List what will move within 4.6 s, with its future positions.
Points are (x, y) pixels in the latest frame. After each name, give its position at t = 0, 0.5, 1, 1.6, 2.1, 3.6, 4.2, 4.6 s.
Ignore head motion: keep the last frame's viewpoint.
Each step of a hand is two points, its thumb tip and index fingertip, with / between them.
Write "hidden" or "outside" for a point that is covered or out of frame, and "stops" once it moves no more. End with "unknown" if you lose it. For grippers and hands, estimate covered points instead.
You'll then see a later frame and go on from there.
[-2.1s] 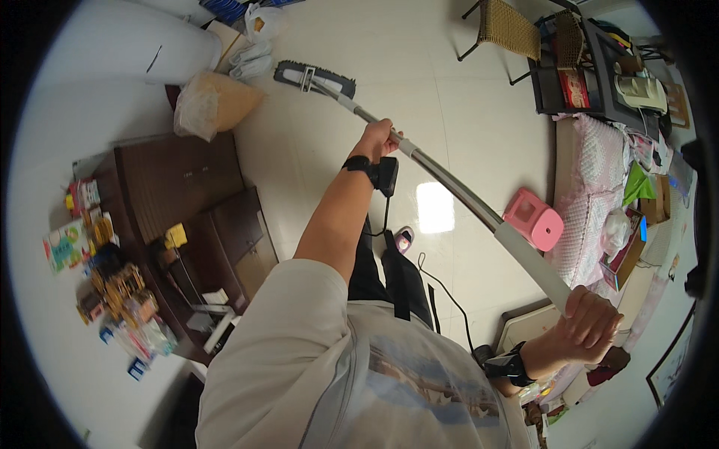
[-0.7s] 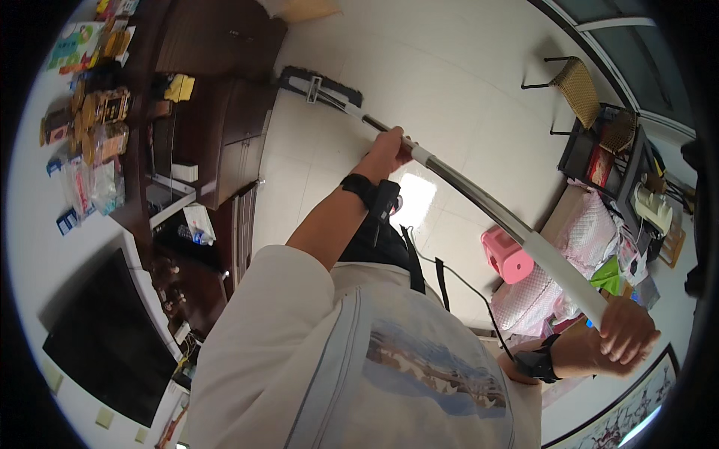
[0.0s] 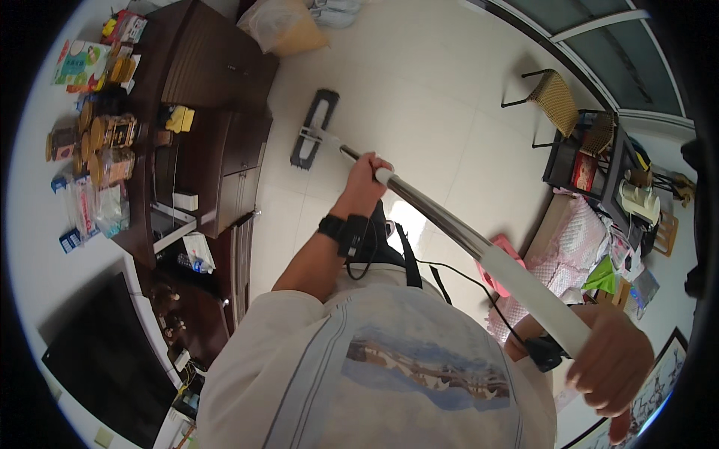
flat mop with long silver and white handle: (386, 177) (484, 80) (528, 213) (433, 393) (483, 301) (347, 397) (330, 360) (393, 294)
left hand: (377, 154)/(374, 164) (450, 86)/(450, 90) (504, 198)/(504, 199) (430, 367)/(430, 370) (475, 280)/(477, 277) (345, 347)/(345, 348) (324, 279)/(332, 291) (398, 215)/(403, 220)
right hand: (608, 436)/(604, 397) (642, 303)/(637, 284) (581, 439)/(562, 416) outside (485, 443)/(468, 443) outside outside outside/(423, 446)

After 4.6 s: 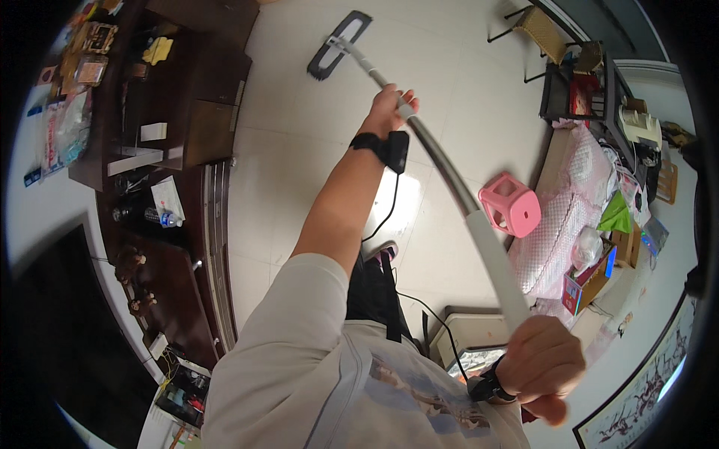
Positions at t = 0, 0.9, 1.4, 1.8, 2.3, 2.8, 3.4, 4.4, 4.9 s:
flat mop with long silver and white handle: (406, 111) (336, 344) (288, 229) (370, 113) (493, 234) (436, 357) (494, 254) (583, 298) (539, 305)
left hand: (394, 86)/(400, 93) (344, 293)/(340, 287) (313, 182)/(308, 177) (364, 86)/(368, 93) (479, 184)/(480, 190) (407, 294)/(409, 296) (427, 213)/(426, 201) (562, 267)/(559, 268) (477, 273)/(478, 262)
right hand: (566, 422)/(530, 393) (550, 440)/(505, 435) outside (513, 386)/(516, 369) (581, 444)/(557, 443) (563, 427)/(544, 429) (583, 379)/(584, 368) (623, 391)/(610, 395) (621, 352)/(609, 359)

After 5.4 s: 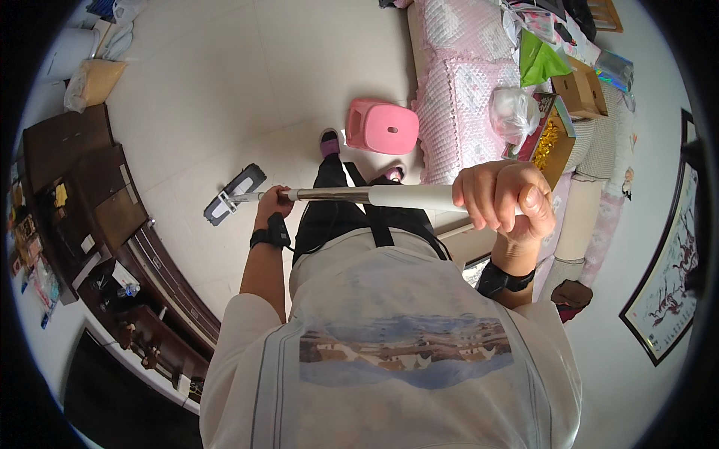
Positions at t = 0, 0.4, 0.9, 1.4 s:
flat mop with long silver and white handle: (293, 194) (281, 186) stops
left hand: (286, 191)/(288, 192) (277, 181)/(277, 181) stops
right hand: (539, 189)/(512, 227) (528, 144)/(503, 194) (519, 129)/(492, 181) (532, 197)/(510, 207)

